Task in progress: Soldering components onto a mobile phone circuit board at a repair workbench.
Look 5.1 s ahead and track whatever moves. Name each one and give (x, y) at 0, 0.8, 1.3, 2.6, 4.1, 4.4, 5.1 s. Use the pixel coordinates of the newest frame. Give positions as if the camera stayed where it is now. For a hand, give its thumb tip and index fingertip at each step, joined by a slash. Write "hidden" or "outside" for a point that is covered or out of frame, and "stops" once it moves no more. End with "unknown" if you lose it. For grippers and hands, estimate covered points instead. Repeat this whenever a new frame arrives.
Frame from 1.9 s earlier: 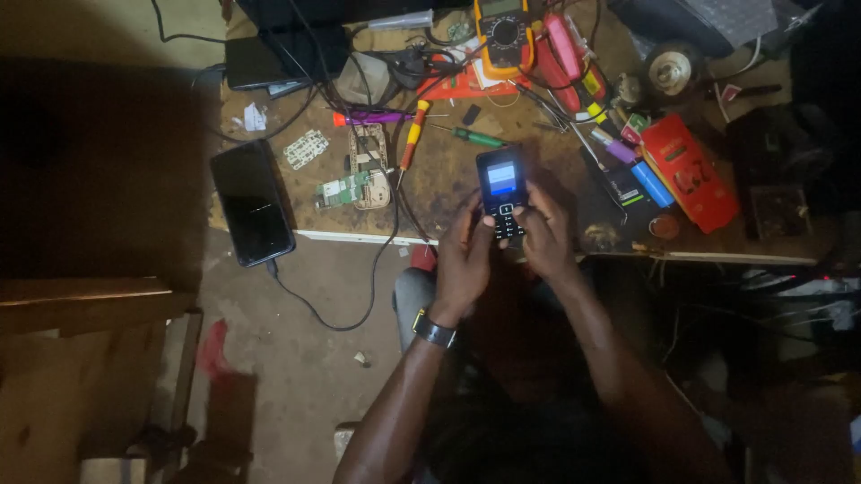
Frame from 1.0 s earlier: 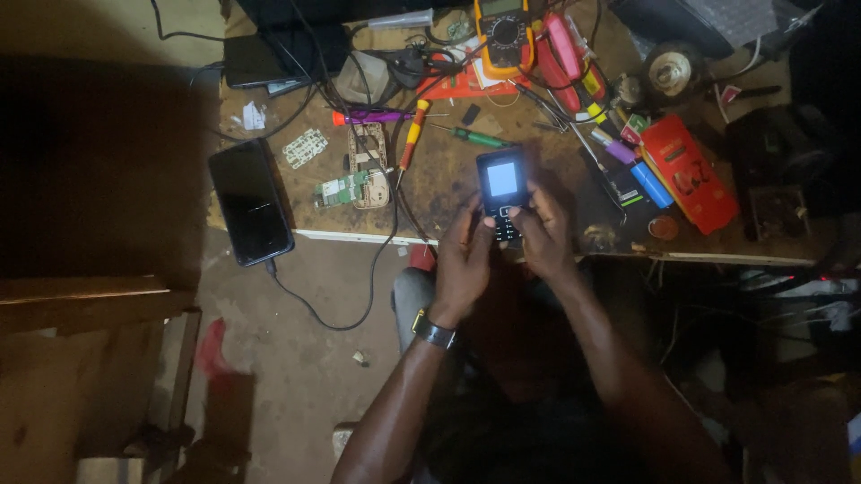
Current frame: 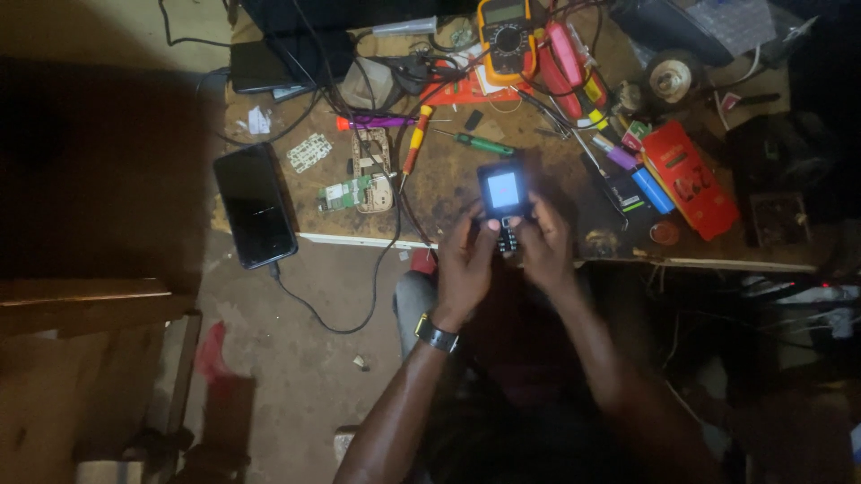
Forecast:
left hand: (500, 222)/(494, 196) (476, 218)/(488, 211) (496, 224)/(492, 201) stops

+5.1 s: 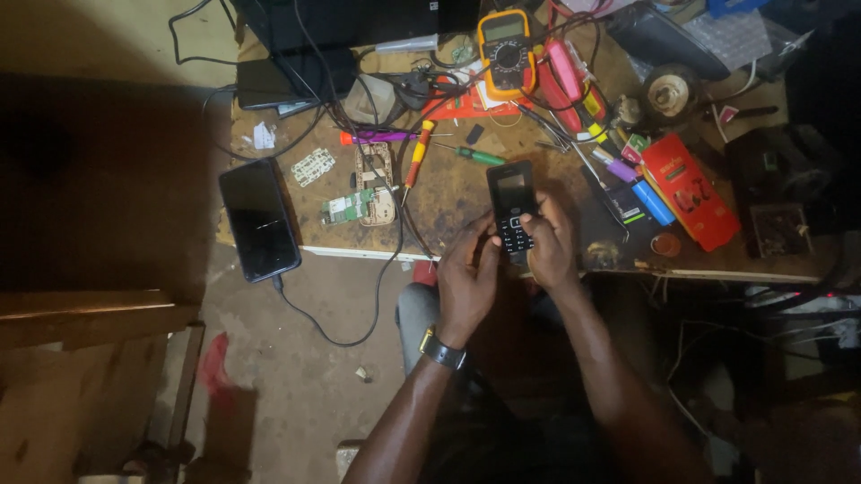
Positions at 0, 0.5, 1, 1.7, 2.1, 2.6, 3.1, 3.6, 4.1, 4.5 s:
black keypad phone: (514, 211) (514, 210) (514, 209) (516, 209) (518, 210) (537, 211) (739, 209) outside outside outside
left hand: (497, 239)/(496, 217) (498, 239)/(497, 217) (498, 239)/(496, 215) (487, 238)/(485, 211) (529, 260)/(499, 207) (520, 262)/(513, 216) (533, 267)/(538, 246) stops
right hand: (526, 215)/(515, 206) (526, 216)/(514, 206) (525, 216)/(517, 206) (517, 217)/(509, 206) (528, 211)/(520, 198) (496, 243)/(533, 191) (694, 232)/(761, 197) outside outside outside

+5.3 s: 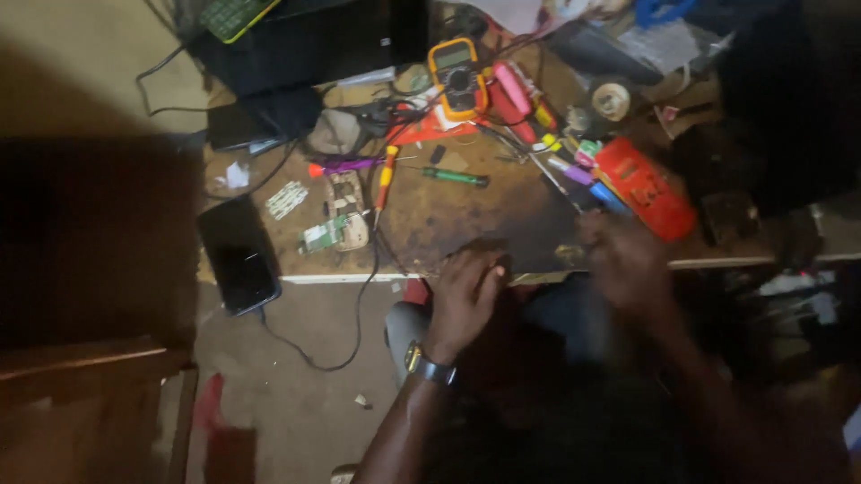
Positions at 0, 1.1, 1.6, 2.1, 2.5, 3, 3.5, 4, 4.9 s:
green circuit board: (323, 234) (323, 234) (316, 241) (293, 236) (388, 177) (479, 244) (490, 232) (499, 236) (474, 236)
left hand: (504, 269)/(506, 252) (479, 265)/(461, 244) (479, 266)/(471, 251) (473, 268)/(471, 265) (462, 253)/(455, 246) (466, 259)/(460, 240) (494, 258)/(489, 243) (507, 265)/(501, 251) (510, 261)/(508, 253)
right hand: (585, 235)/(582, 234) (347, 217)/(351, 218) (330, 247)/(330, 229) (307, 252)/(266, 229) (386, 194)/(376, 149) (487, 250)/(463, 221) (523, 229)/(515, 219) (526, 232)/(522, 227) outside

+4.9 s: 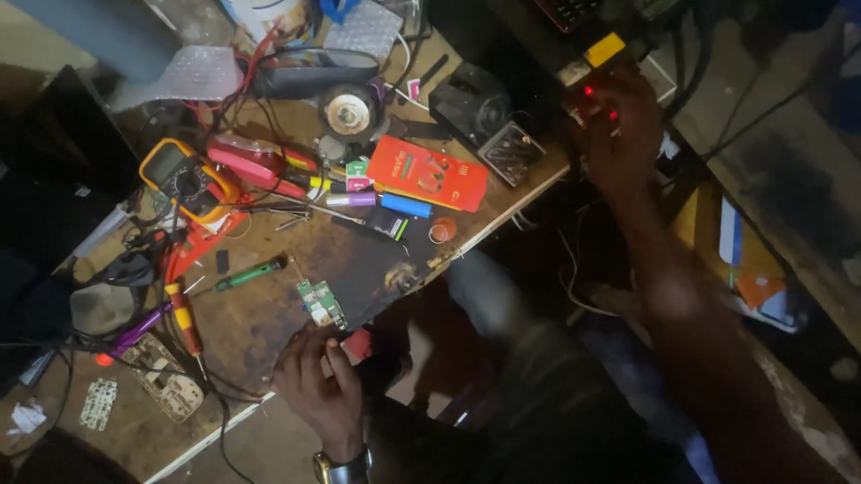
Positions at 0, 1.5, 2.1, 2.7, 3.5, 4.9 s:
soldering iron: hidden hidden (385, 296) (381, 337) (435, 349) (417, 350)
left hand: (327, 341)/(326, 329) (335, 339)/(318, 336) (319, 343)/(305, 346) (386, 363)/(390, 343) (454, 364)/(459, 342) (432, 360)/(432, 332)
right hand: (606, 104)/(593, 87) (730, 184)/(708, 194) (448, 296)/(421, 286) (429, 334)/(414, 327) (587, 268)/(574, 266) (754, 217)/(817, 198)

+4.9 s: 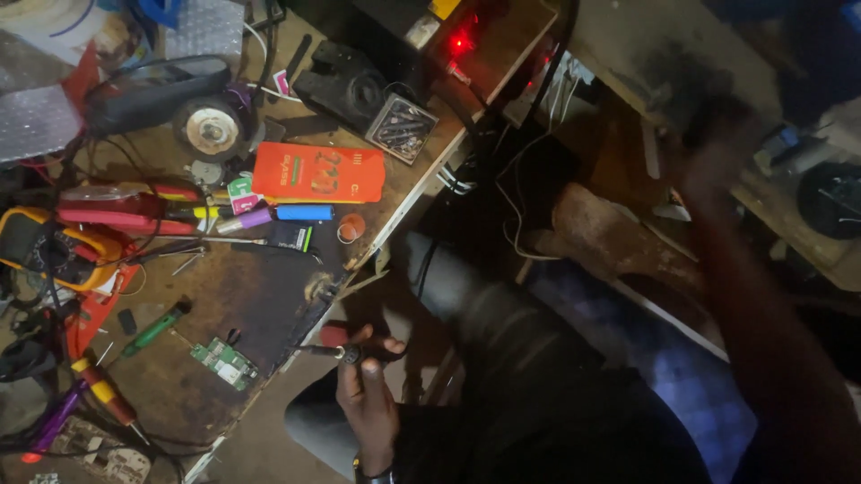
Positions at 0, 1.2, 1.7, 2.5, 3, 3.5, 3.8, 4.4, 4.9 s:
soldering iron: (352, 354) (338, 346) (343, 346) (338, 353) (331, 359) (335, 360) (317, 356) (286, 370) (287, 367)
orange cardboard box: (319, 173) (319, 173) (319, 173) (319, 173) (319, 173) (319, 173) (319, 173) (291, 122) (283, 101)
left hand: (367, 360)/(367, 330) (356, 358)/(360, 329) (358, 360)/(361, 329) (355, 365)/(360, 334) (349, 371)/(354, 339) (348, 369)/(356, 340) (336, 367)/(339, 338) (301, 382)/(309, 346) (302, 381)/(308, 345)
right hand: (667, 129)/(720, 95) (547, 73)/(559, 56) (568, 3)/(559, 3) (598, 169)/(592, 171) (680, 129)/(717, 96) (708, 95)/(702, 107) (388, 223)/(391, 214) (317, 109)/(307, 106) (273, 104)/(286, 110)

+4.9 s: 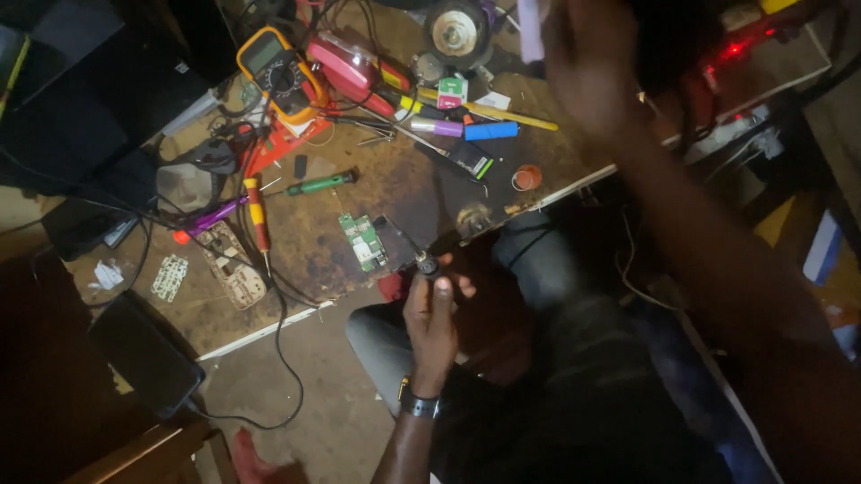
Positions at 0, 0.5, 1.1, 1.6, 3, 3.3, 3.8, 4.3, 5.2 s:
soldering iron: (428, 265) (427, 265) (425, 262) (434, 260) (435, 265) (429, 265) (432, 261) (440, 260) (485, 275)
orange cardboard box: (533, 30) (516, 32) stops
blue cylindrical battery: (491, 130) (491, 128) (540, 100) stops
purple cylindrical battery: (441, 128) (441, 128) (455, 104) stops
flat black and green battery: (472, 160) (472, 160) (494, 110) stops
long thin metal tool with black handle: (439, 151) (439, 151) (449, 116) stops
left hand: (443, 282)/(448, 256) (442, 282)/(450, 259) (440, 280)/(447, 258) (447, 278)/(453, 257) (449, 280)/(455, 262) (445, 281)/(452, 262) (448, 277)/(455, 257) (450, 275)/(461, 264) (489, 287)/(501, 287)
right hand: (546, 23)/(551, 35) (500, 134)/(490, 131) (486, 143)/(480, 135) (508, 136)/(502, 138) outside (539, 193)/(542, 191) (462, 134)/(464, 145) (517, 175)/(513, 175) (475, 214)/(473, 207)

